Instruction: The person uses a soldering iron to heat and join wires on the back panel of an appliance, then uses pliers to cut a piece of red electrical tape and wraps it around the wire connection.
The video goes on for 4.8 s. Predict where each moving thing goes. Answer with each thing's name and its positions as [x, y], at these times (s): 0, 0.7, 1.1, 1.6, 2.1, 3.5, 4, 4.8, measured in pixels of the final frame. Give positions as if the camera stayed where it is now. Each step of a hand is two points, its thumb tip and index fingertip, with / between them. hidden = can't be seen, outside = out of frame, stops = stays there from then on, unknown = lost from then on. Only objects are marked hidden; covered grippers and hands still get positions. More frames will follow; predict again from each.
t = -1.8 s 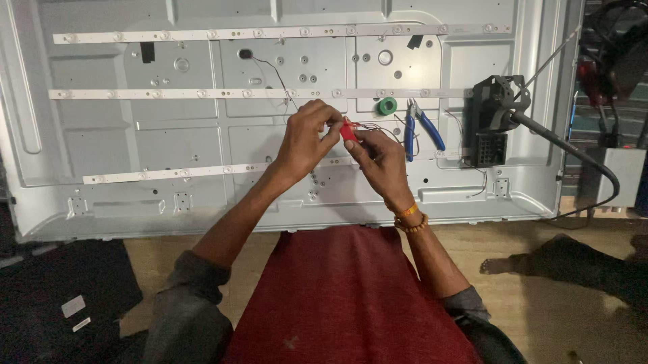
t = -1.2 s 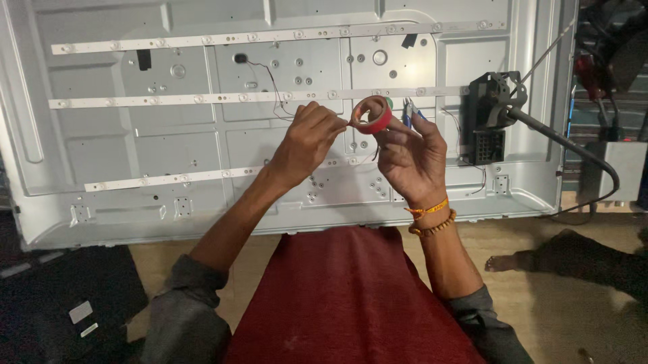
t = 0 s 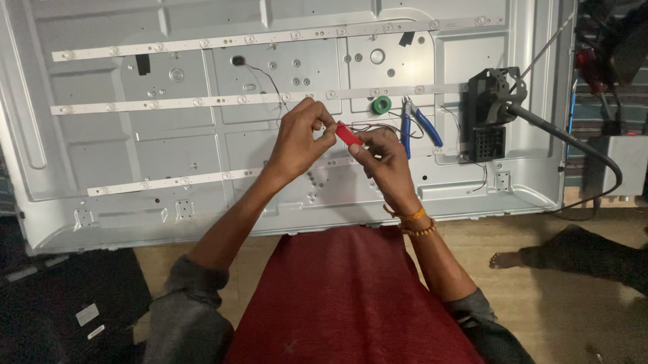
red electrical tape roll: [347, 135] [373, 117] [355, 107] [350, 120] [354, 122] [343, 116] [347, 121] [349, 122]
blue-handled cutting pliers: [415, 122] [415, 122] [415, 122] [415, 122] [415, 122] [394, 133] [369, 140] [375, 140]
thin red and black wires: [349, 126] [345, 124] [344, 130] [344, 126] [348, 130] [351, 139] stops
left hand: [334, 130]/[328, 127] [334, 140]/[339, 133] [336, 124]/[330, 125] [337, 121]/[337, 111] [343, 128]/[343, 122] [328, 122]/[333, 112] [331, 126]/[337, 114] [335, 126]/[340, 112]
right hand: [351, 148]/[351, 142] [417, 113]/[389, 108] [393, 108]/[367, 112] [361, 126]/[362, 120] [364, 125]/[363, 117] [390, 146]/[397, 113] [373, 155]/[376, 117] [377, 155]/[382, 119]

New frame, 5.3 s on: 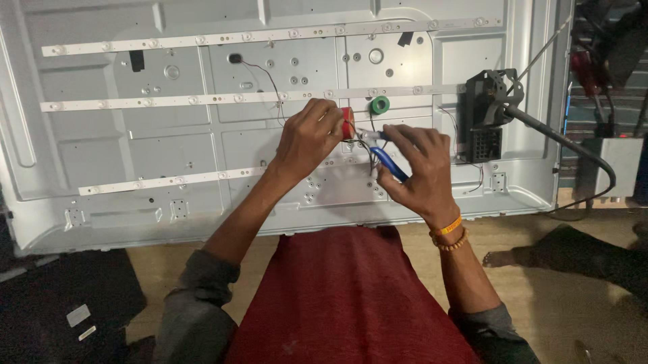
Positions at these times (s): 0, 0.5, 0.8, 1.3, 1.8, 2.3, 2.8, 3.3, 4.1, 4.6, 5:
red electrical tape roll: [346, 123] [354, 142] [355, 139] [355, 143] [351, 143] [347, 141] [344, 146] [345, 139] [344, 147] [337, 133] [341, 135]
blue-handled cutting pliers: [382, 151] [379, 151] [380, 149] [379, 148] [371, 135] [376, 126] [375, 124] [375, 150] [373, 152] [416, 116] [411, 120]
thin red and black wires: [354, 141] [346, 149] [346, 148] [349, 147] [358, 160] [360, 148] [360, 144] [355, 133] stops
left hand: [338, 123]/[338, 115] [345, 132]/[344, 129] [347, 131]/[346, 128] [347, 128]/[343, 124] [349, 133]/[349, 128] [358, 148]/[351, 133] [346, 129]/[346, 130] [343, 124]/[345, 123] [346, 131]/[349, 129] [333, 114]/[334, 118] [337, 115]/[339, 119]
right hand: [380, 165]/[385, 128] [379, 169]/[382, 132] [380, 164]/[384, 129] [380, 164]/[385, 128] [360, 150]/[372, 123] [367, 141]/[379, 121] [365, 134]/[381, 119] [370, 162]/[376, 137] [371, 160]/[372, 141] [406, 124]/[427, 107] [368, 135]/[384, 108]

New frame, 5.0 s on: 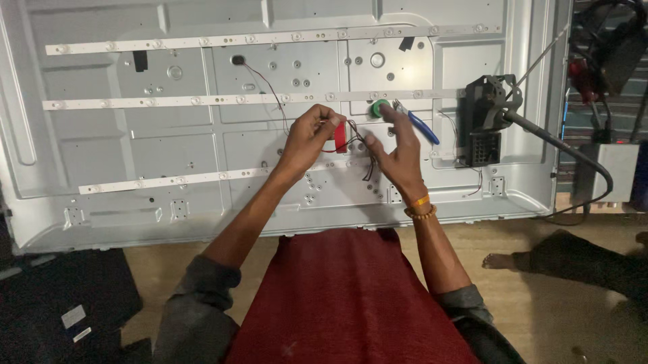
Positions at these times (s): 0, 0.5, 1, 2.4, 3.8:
red electrical tape roll: [340, 136] [341, 131] [345, 135] hidden [382, 131]
thin red and black wires: [354, 135] [337, 155] [339, 158] [344, 145] [304, 148]
left hand: [336, 118]/[339, 121] [335, 114]/[338, 116] [340, 116]/[343, 118] [345, 137]/[345, 133] [272, 137]/[268, 133]
right hand: [367, 137]/[383, 110] [367, 126]/[339, 131] [345, 135]/[346, 116] [351, 139]/[353, 136] [391, 164]/[390, 156]

